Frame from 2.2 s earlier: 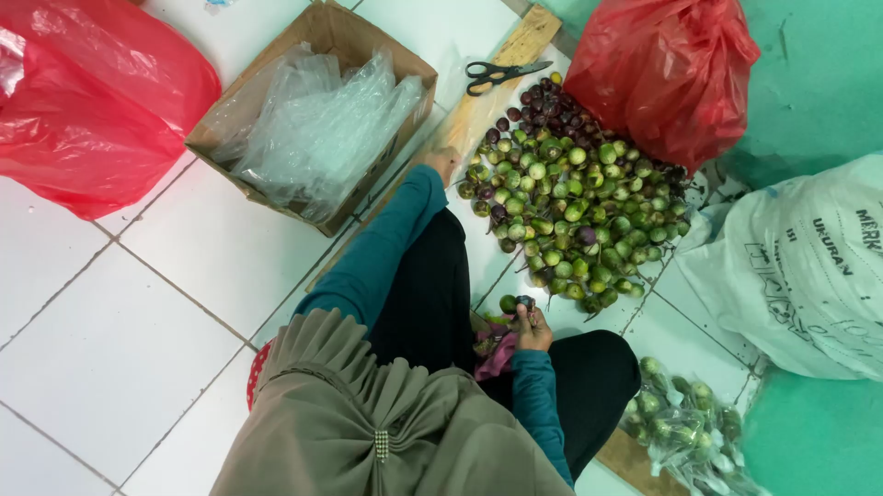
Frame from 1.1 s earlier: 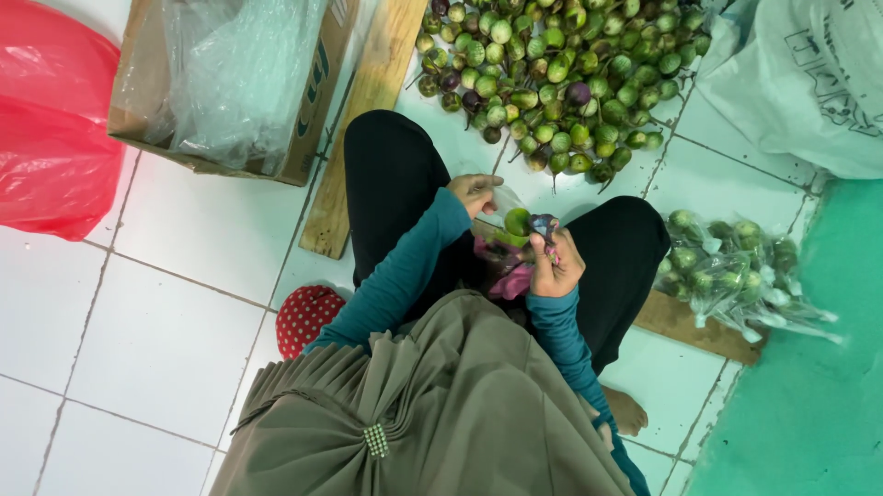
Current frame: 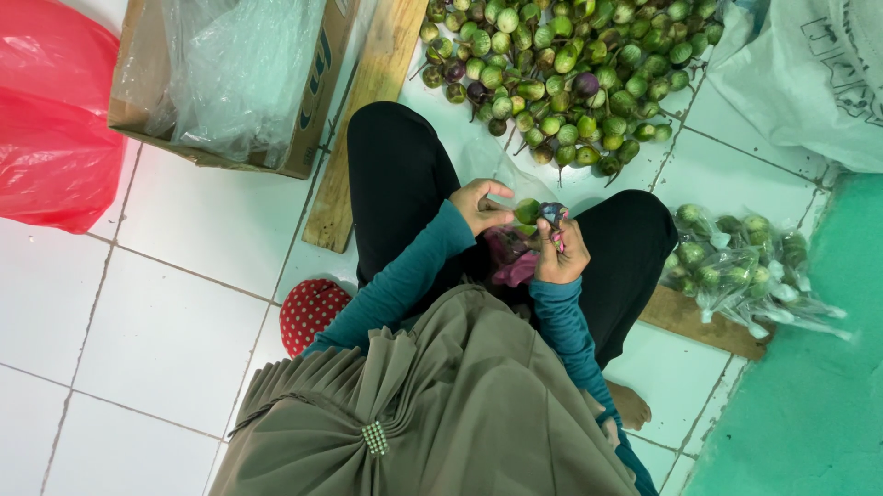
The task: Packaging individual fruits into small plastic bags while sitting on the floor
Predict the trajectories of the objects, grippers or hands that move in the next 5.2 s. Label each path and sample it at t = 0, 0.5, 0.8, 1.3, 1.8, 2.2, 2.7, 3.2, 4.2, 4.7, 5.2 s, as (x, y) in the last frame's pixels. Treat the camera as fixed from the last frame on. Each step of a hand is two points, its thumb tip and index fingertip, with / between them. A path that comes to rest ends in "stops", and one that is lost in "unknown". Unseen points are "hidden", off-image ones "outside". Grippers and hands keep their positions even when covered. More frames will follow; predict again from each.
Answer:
small clear plastic bag: (516, 186) (514, 205) (517, 225) (530, 227) (481, 173) (493, 141) (497, 77) (491, 101) stops
small green eggplant: (526, 212) hidden hidden hidden (499, 194) (512, 183) hidden hidden hidden hidden hidden
small purple eggplant: (586, 84) (586, 84) (586, 84) (586, 84) (586, 84) (586, 84) (586, 84) (568, 90) (510, 189) stops
small knife: (552, 214) (528, 220) (550, 214) (570, 214) (582, 201) (566, 193) (552, 190) (549, 192) (528, 189) stops
pink cloth: (515, 265) (516, 270) (520, 267) (526, 264) (526, 244) (518, 241) (513, 241) (507, 242) stops
left hand: (512, 215)/(512, 195) (508, 209)/(510, 203) (510, 213)/(509, 207) (531, 195)/(539, 187) (461, 136)/(475, 128) (489, 92)/(485, 78) (581, 83)/(591, 69) (567, 103)/(566, 74) (513, 178)/(513, 176) (515, 182)/(518, 183) (512, 177)/(521, 164)
right hand: (541, 218)/(542, 223) (521, 228)/(527, 229) (532, 219)/(541, 220) (552, 215)/(564, 216) (571, 201)/(571, 212) (550, 197)/(551, 203) (537, 194)/(540, 190) (535, 197)/(536, 190) (526, 217)/(522, 199) (519, 217)/(518, 197) (516, 207)/(523, 193)

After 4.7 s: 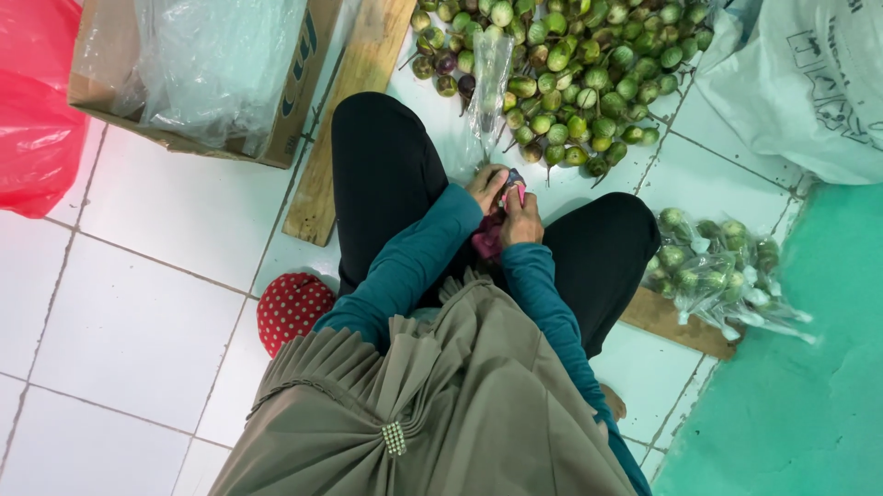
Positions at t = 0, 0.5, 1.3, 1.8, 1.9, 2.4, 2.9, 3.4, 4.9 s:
small knife: (513, 179) (521, 179) (519, 179) (507, 182) (504, 182) (514, 179) (513, 178) (495, 186) (514, 179)
left hand: (507, 171)/(510, 172) (505, 165)/(514, 153) (509, 176)/(508, 167) (503, 173)/(502, 163) (503, 170)/(502, 160) (501, 177)/(503, 162) (503, 178)/(496, 158) (502, 194)/(497, 164) (501, 201)/(513, 155)
right hand: (511, 206)/(510, 186) (508, 196)/(515, 182) (515, 203)/(513, 184) (502, 208)/(501, 188) (500, 208)/(499, 188) (510, 202)/(508, 186) (512, 204)/(507, 187) (502, 212)/(494, 202) (516, 202)/(510, 185)

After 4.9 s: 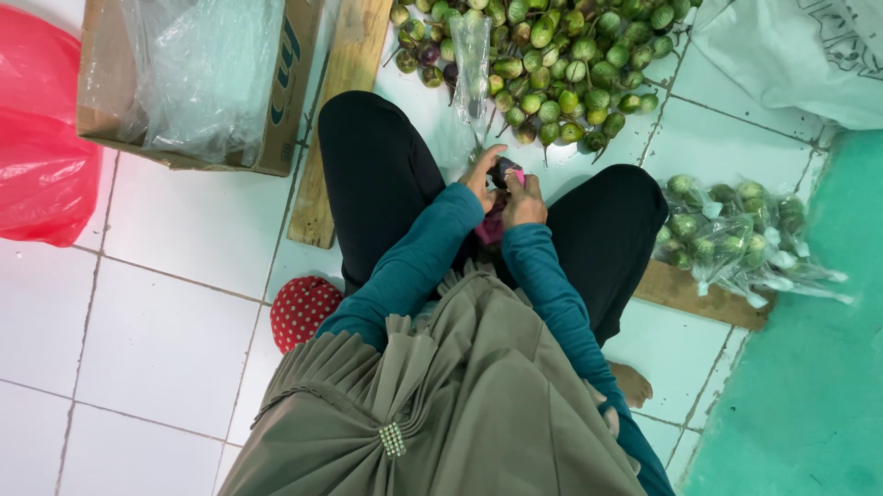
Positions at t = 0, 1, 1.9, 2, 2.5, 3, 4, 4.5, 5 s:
left hand: (498, 191)/(505, 143) (519, 191)/(506, 168) (497, 158)/(479, 151) (495, 159)/(496, 155) (506, 171)/(505, 162) (511, 175)/(505, 160) (504, 175)/(500, 154) (514, 181)/(504, 155) (510, 187)/(501, 157)
right hand: (514, 191)/(506, 174) (530, 182)/(520, 171) (505, 194)/(497, 184) (506, 192)/(499, 181) (518, 191)/(513, 175) (520, 192)/(520, 173) (510, 198)/(506, 183) (518, 191)/(512, 178) (517, 194)/(513, 181)

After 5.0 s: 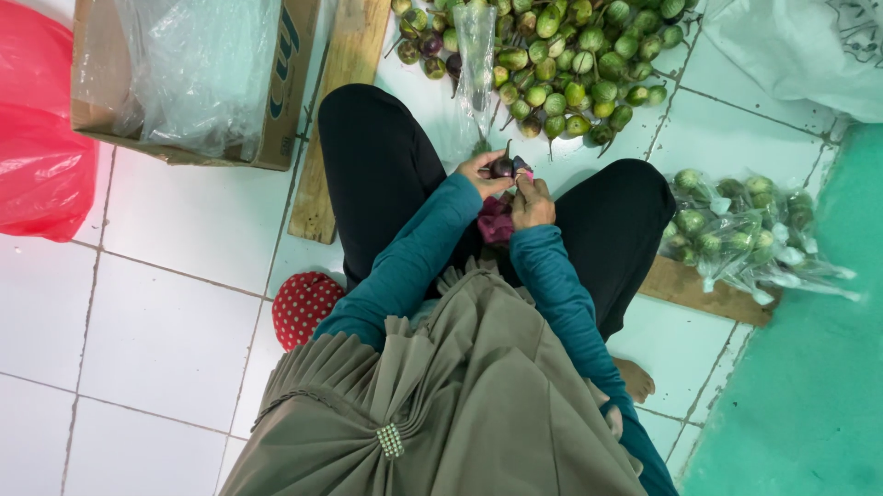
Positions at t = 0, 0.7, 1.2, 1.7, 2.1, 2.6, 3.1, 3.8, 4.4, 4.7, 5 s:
small knife: (520, 165) (519, 166) (522, 165) (510, 169) (523, 164) (511, 171) (528, 164) (538, 156) (522, 157) (519, 159) (524, 154)
left hand: (513, 181)/(504, 150) (517, 190)/(509, 158) (515, 184)/(511, 153) (514, 183)/(516, 149) (518, 182)/(515, 151) (515, 185)/(520, 156) (505, 194)/(516, 166) (499, 189)/(509, 159) (497, 193)/(509, 162) (505, 176)/(508, 146) (518, 174)/(508, 160)
right hand: (520, 188)/(516, 175) (521, 187)/(516, 177) (523, 188)/(517, 176) (515, 193)/(505, 181) (527, 183)/(520, 172) (514, 194)/(508, 180) (530, 170)/(531, 160) (537, 175)/(534, 167) (527, 181)/(516, 164) (519, 184)/(517, 168) (525, 179)/(521, 161)

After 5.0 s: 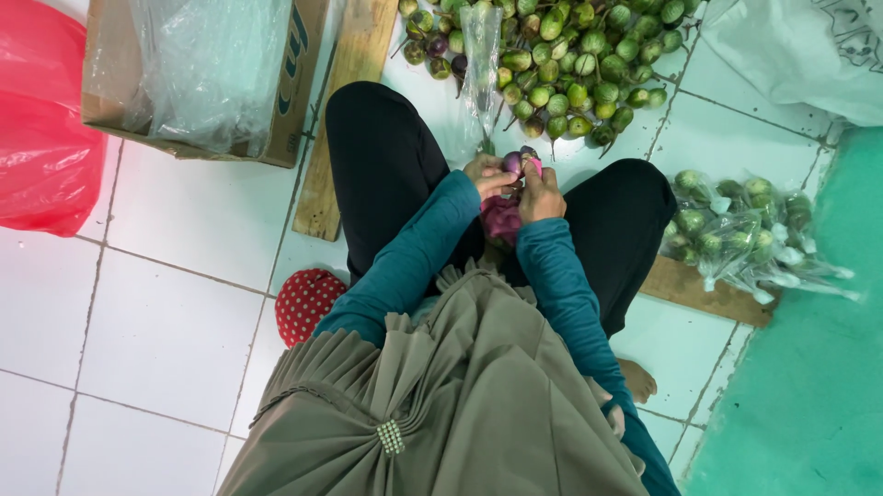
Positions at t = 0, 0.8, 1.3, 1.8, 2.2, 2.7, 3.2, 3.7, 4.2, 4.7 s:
small knife: (528, 156) (521, 160) (523, 161) (511, 171) (508, 171) (525, 164) (523, 164) (515, 170) (515, 169) (524, 175)
left hand: (521, 175)/(511, 162) (510, 161)/(504, 154) (506, 161)/(501, 152) (502, 156)/(499, 149) (501, 153)/(498, 145) (509, 159)/(506, 148) (514, 175)/(512, 161) (510, 172)/(506, 153) (497, 181)/(510, 157) (490, 145)/(503, 131)
right hand: (529, 180)/(525, 162) (518, 194)/(516, 166) (516, 195)/(517, 166) (506, 203)/(505, 176) (503, 205)/(504, 179) (513, 193)/(520, 168) (523, 191)/(522, 168) (518, 196)/(511, 178) (520, 185)/(516, 174) (519, 179)/(524, 176)

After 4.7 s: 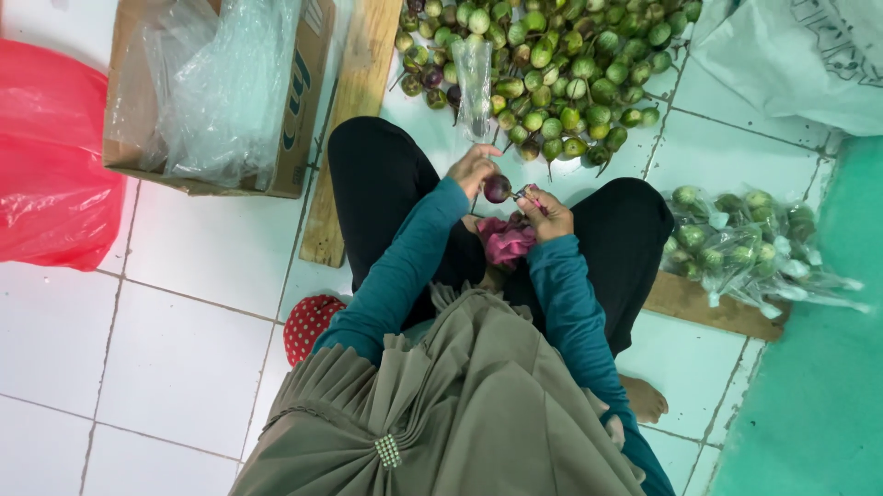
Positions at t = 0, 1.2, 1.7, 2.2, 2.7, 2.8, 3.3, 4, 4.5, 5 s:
small clear plastic bag: (472, 94) (512, 160) (494, 182) (490, 147) (487, 111) (500, 92) (485, 104) stops
small purple eggplant: (497, 187) (527, 140) (504, 154) (479, 169) (477, 161) (482, 162) (462, 150) stops
small green eggplant: (552, 149) (552, 149) (552, 149) (552, 149) (552, 149) (552, 149) (552, 149) hidden hidden (513, 154)
small knife: (521, 196) (562, 144) (548, 139) (535, 135) (513, 196) (512, 196) (509, 198) (504, 193) (502, 198) (507, 191)
pink cloth: (505, 238) (558, 212) (520, 205) (530, 199) (509, 248) (506, 250) (497, 249) (495, 249) (492, 249) (500, 248)
left hand: (487, 167)/(499, 153) (505, 156)/(505, 155) (504, 160)/(497, 150) (476, 147)/(472, 147) (481, 102)/(491, 79) (494, 104)/(508, 81) (542, 155)/(547, 155) (566, 164)/(557, 163) (552, 171)/(547, 170) (498, 144)/(492, 148)
right hand: (516, 199)/(522, 197) (554, 151)/(564, 144) (509, 151)/(508, 140) (523, 145)/(537, 132) (505, 207)/(516, 192) (505, 206)/(514, 190) (503, 197)/(505, 187) (499, 199)/(499, 188) (494, 201)/(497, 192) (505, 198)/(507, 185)

